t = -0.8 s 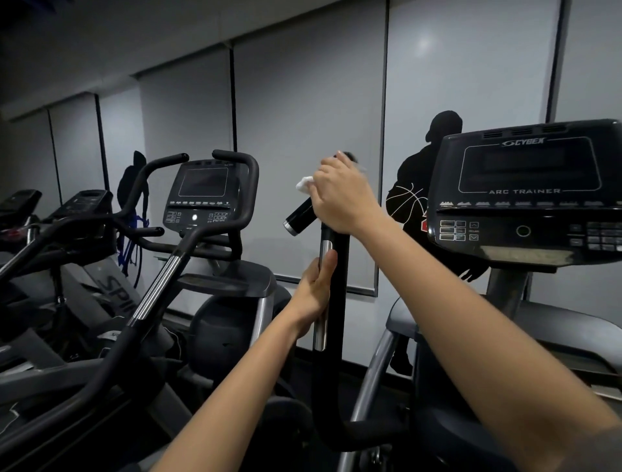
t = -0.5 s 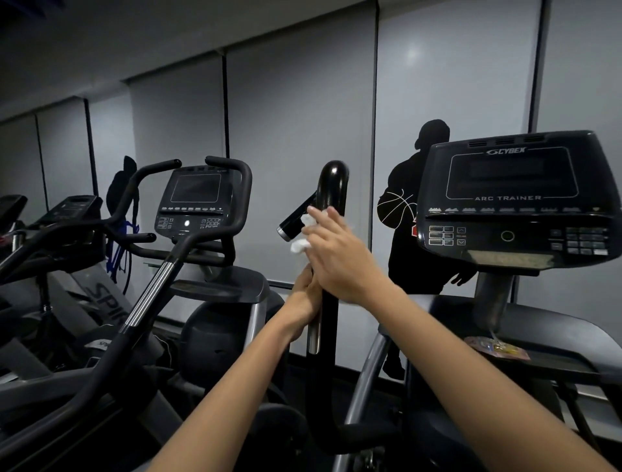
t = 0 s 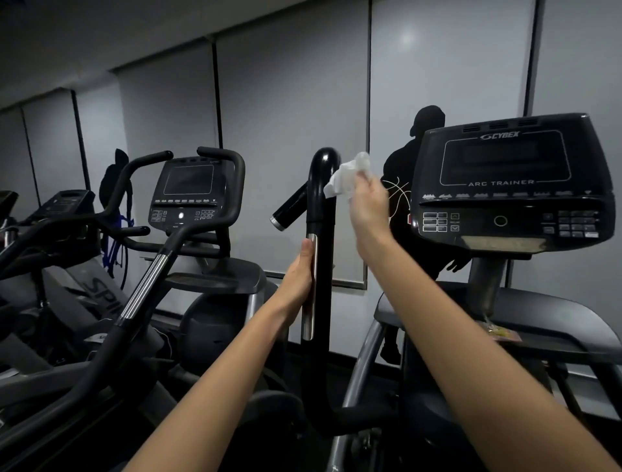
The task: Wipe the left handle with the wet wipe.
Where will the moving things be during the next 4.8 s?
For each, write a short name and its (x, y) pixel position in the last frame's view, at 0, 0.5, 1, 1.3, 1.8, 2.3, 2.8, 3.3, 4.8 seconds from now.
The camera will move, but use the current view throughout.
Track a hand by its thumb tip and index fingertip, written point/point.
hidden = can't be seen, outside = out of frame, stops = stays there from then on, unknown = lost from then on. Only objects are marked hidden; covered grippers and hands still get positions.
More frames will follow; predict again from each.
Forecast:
white wet wipe: (347, 175) (333, 303) (306, 341) (292, 361) (334, 406) (276, 400) (309, 318) (311, 284) (338, 465)
left hand: (308, 236)/(331, 252) (309, 237)/(337, 264) (332, 239)/(318, 237) (332, 242)/(316, 239) (291, 349)/(303, 348) (273, 367)/(284, 382) (300, 355)/(296, 299) (307, 310)/(301, 272) (332, 458)/(343, 465)
right hand: (355, 171)/(339, 174) (327, 321)/(322, 292) (332, 262)/(304, 273) (326, 330)/(298, 345) (339, 368)/(324, 387) (349, 357)/(341, 364) (341, 391)/(330, 394) (352, 390)/(346, 391) (373, 410)/(364, 414)

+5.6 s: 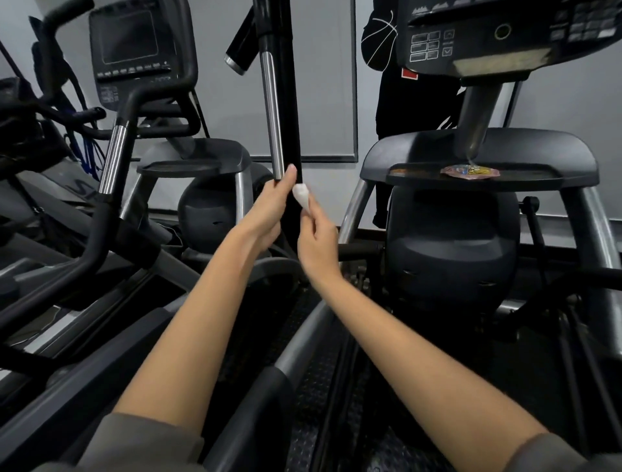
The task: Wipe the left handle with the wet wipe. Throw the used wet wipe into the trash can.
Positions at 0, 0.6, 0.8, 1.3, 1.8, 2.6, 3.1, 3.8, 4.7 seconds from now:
white wet wipe: (302, 197) (345, 237) (306, 208) (338, 237) (306, 247) (278, 84) (322, 153) hidden (444, 328)
left hand: (301, 168)/(306, 185) (297, 172)/(280, 176) (293, 179)/(287, 183) (298, 174)/(281, 179) (294, 179)/(281, 180) (280, 188)/(303, 194) (260, 180)/(300, 188) (272, 203)/(279, 191) (434, 325)/(434, 323)
right hand: (304, 217)/(301, 190) (349, 250)/(332, 234) (310, 218)/(296, 202) (350, 255)/(335, 233) (310, 271)/(303, 230) (272, 102)/(272, 49) (325, 148)/(323, 121) (306, 197)/(289, 212) (449, 334)/(452, 326)

